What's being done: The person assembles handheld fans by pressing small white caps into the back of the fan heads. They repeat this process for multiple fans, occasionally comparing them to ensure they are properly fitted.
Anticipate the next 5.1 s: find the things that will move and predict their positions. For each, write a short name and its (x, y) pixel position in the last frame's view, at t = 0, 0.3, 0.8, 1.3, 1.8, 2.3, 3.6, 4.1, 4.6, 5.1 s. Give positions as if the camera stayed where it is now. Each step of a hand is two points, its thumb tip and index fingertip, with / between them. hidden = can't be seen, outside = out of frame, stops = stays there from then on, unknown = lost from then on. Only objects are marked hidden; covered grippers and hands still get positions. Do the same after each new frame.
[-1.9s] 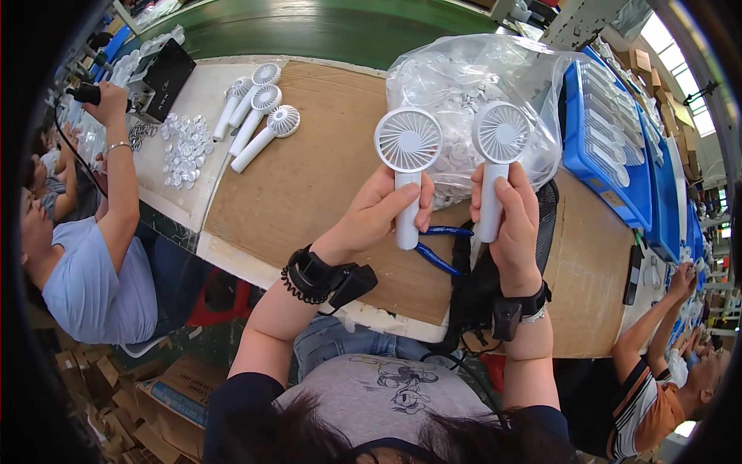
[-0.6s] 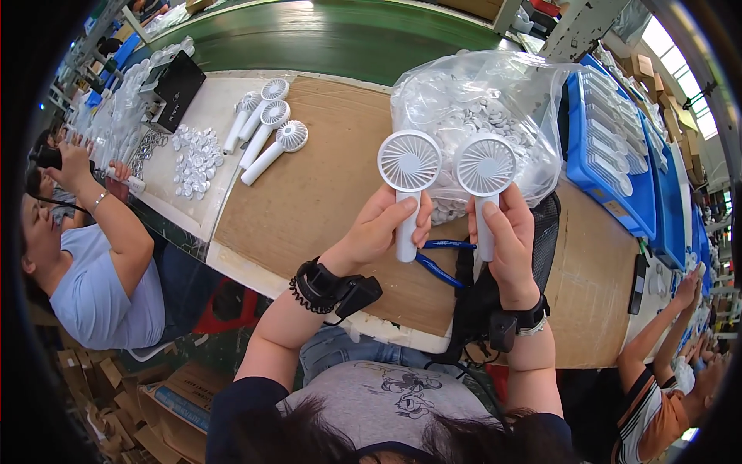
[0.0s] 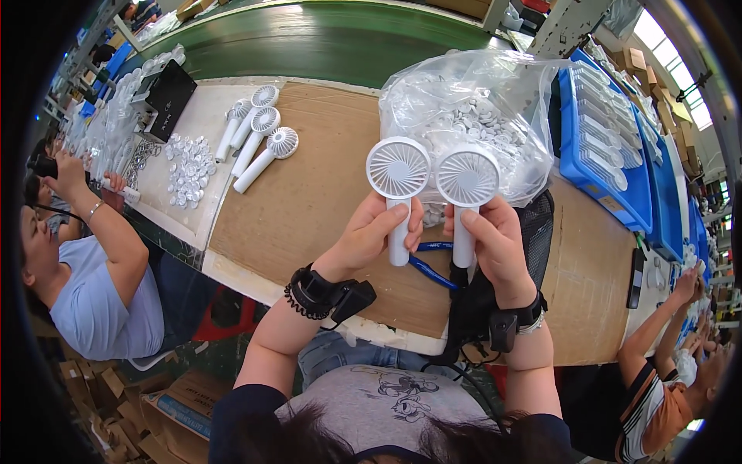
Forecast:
white handheld fan: (399, 189) (397, 188) (383, 184) (381, 187) (381, 183) (394, 184) (392, 177) (392, 183) stops
white handheld fan: (467, 197) (467, 208) (431, 225) (442, 225) (466, 214) (477, 213) (470, 207) (462, 213) stops
left hand: (406, 207)/(416, 211) (404, 204)/(415, 210) (408, 211)/(410, 181) (407, 222)/(414, 189) (400, 202)/(414, 186) (412, 201)/(418, 192) (410, 193)/(415, 184) (409, 198)/(413, 195) stops
right hand: (469, 212)/(455, 193) (459, 228)/(453, 191) (435, 249)/(423, 215) (434, 248)/(423, 227) (453, 232)/(441, 207) (465, 227)/(453, 209) (457, 222)/(445, 205) stops

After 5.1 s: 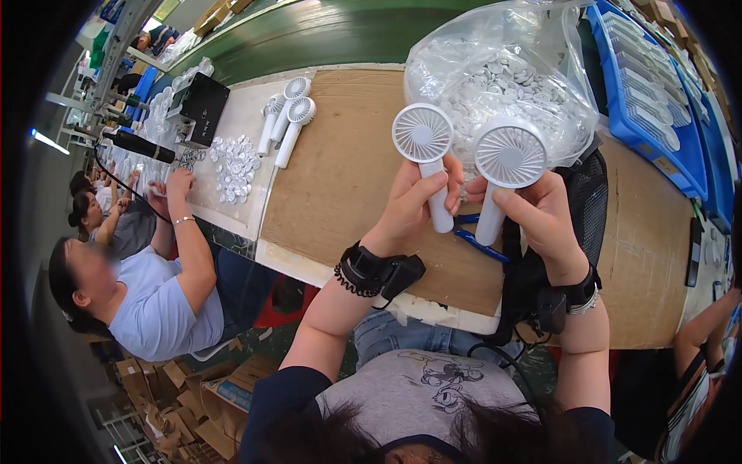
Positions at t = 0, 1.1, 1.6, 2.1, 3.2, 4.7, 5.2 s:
white handheld fan: (428, 155) (362, 148) (348, 151) hidden (358, 153) hidden hidden
white handheld fan: (504, 175) (460, 217) (460, 212) (457, 216) (454, 220) (499, 180) (497, 180)
left hand: (441, 171)/(449, 163) (343, 151)/(396, 124) (327, 158)/(376, 126) unknown
right hand: (498, 194)/(481, 173) (465, 243)/(457, 207) (466, 242)/(457, 209) (464, 243)/(455, 209) (462, 247)/(453, 215) (489, 201)/(479, 175) (488, 201)/(476, 177)

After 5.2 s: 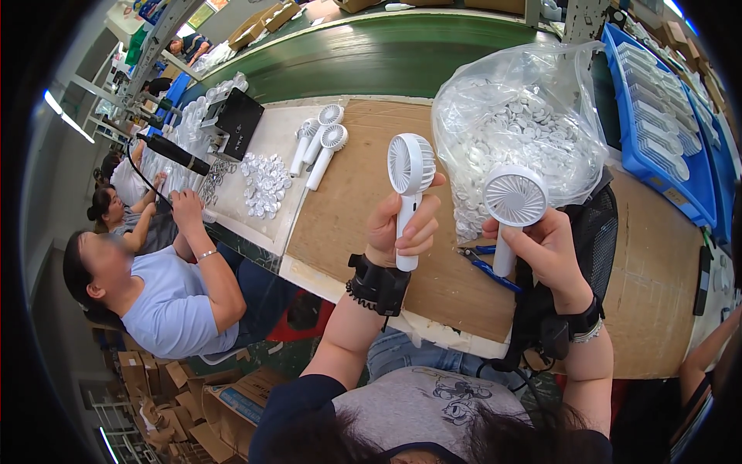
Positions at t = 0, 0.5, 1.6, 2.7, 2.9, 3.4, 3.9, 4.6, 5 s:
white handheld fan: hidden (412, 191) (433, 190) (443, 197) (445, 197) (447, 197) (446, 194) (460, 202) (457, 201)
white handheld fan: (512, 213) (511, 215) (506, 211) (503, 212) (503, 211) (513, 207) (531, 205) (568, 181) (580, 177)
right hand: (504, 232)/(494, 210) (505, 230)/(491, 214) (503, 239)/(491, 208) (498, 237)/(490, 202) (499, 234)/(492, 198) (507, 228)/(501, 191) (523, 226)/(523, 183) (562, 193)/(572, 163) (573, 193)/(590, 147)

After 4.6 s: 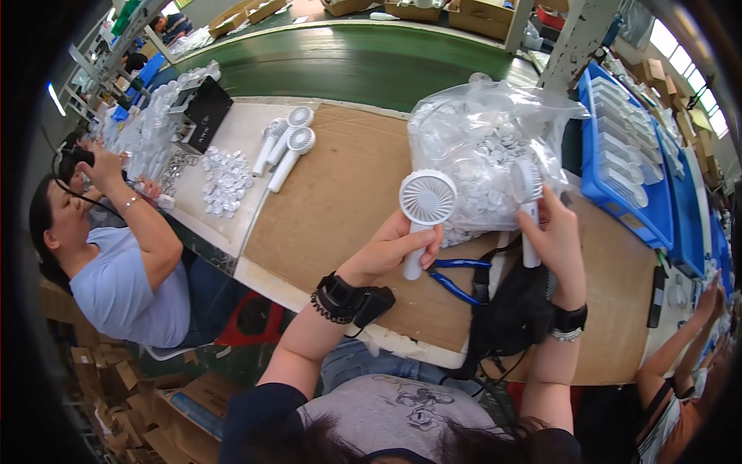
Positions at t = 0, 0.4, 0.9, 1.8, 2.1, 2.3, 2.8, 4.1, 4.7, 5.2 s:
white handheld fan: (424, 216) (421, 214) (419, 227) (499, 195) (506, 186) (510, 188) (510, 193) (514, 197) stops
white handheld fan: (529, 202) (542, 199) (512, 169) (504, 150) stops
left hand: (430, 235)/(438, 222) (430, 232)/(435, 220) (429, 253)/(432, 246) (514, 209)/(513, 196) (517, 209)/(513, 164) (518, 216)/(512, 155) (521, 224)/(514, 158) (519, 226)/(520, 161) (516, 227)/(508, 156) (515, 229)/(509, 159)
right hand: (522, 213)/(533, 185) (533, 214)/(553, 173) (514, 192)/(524, 152) (531, 229)/(544, 193) (540, 240)/(547, 208) (532, 245)/(549, 208) (531, 244)/(535, 219) (527, 253)/(533, 223) (523, 240)/(533, 216) (525, 238)/(536, 221)

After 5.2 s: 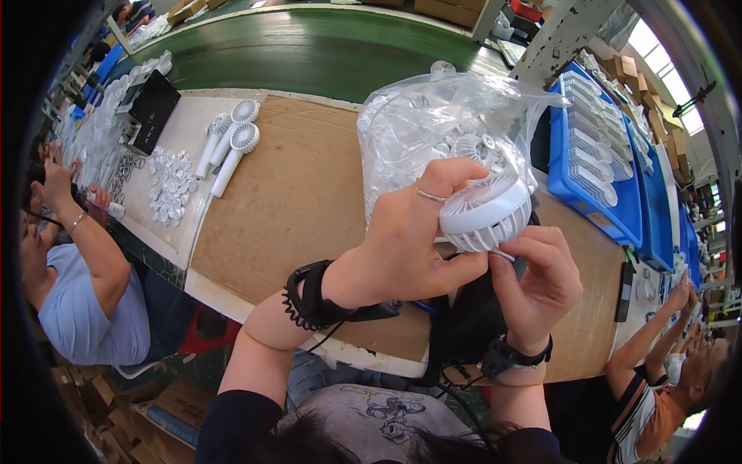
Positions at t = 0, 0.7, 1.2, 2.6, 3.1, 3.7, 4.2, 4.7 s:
white handheld fan: (480, 218) (482, 221) (481, 204) (491, 222) (489, 215) (490, 218) (495, 225) (493, 224)
left hand: (482, 248)/(480, 171) (480, 250)/(485, 174) (472, 235)/(472, 163) (484, 244)/(484, 180) (479, 245)/(478, 178) (498, 249)/(493, 176) (485, 269)/(506, 188) (490, 286)/(503, 193)
right hand: (493, 257)/(507, 241) (489, 254)/(502, 232) (500, 248)/(507, 235) (502, 244)/(511, 240) (487, 253)/(499, 240) (497, 276)/(520, 259) (492, 268)/(505, 271) (496, 267)/(505, 274)

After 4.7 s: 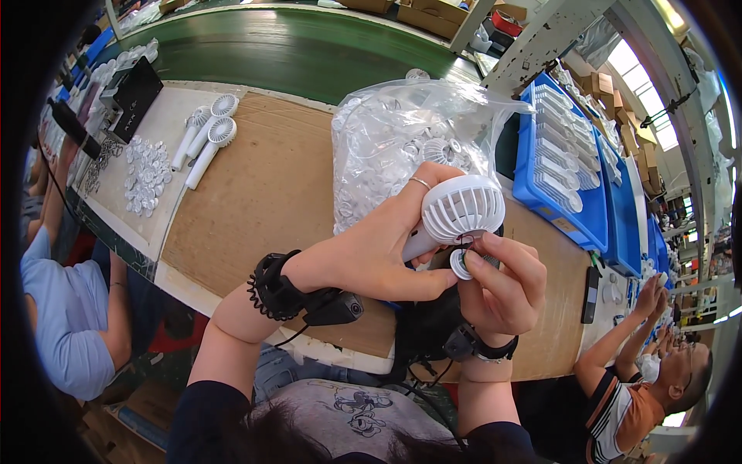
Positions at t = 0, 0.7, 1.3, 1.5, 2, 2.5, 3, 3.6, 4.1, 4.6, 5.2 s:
white handheld fan: (456, 217) (460, 222) (464, 226) (465, 226) (470, 232) (470, 232) (470, 234) (468, 236) (461, 227) (463, 215) (461, 217)
left hand: (453, 275)/(466, 188) (468, 286)/(472, 195) (470, 268)/(474, 207) (472, 267)/(476, 210) (470, 268)/(478, 216) (469, 250)/(477, 216) (467, 255)/(473, 227) (462, 263)/(457, 219) (461, 245)/(451, 215) (462, 233)/(458, 201) (458, 237)/(454, 183)
right hand: (459, 258)/(468, 263) (464, 258)/(472, 248) (473, 257)/(489, 247) (477, 258)/(493, 250) (472, 261)/(497, 253) unknown

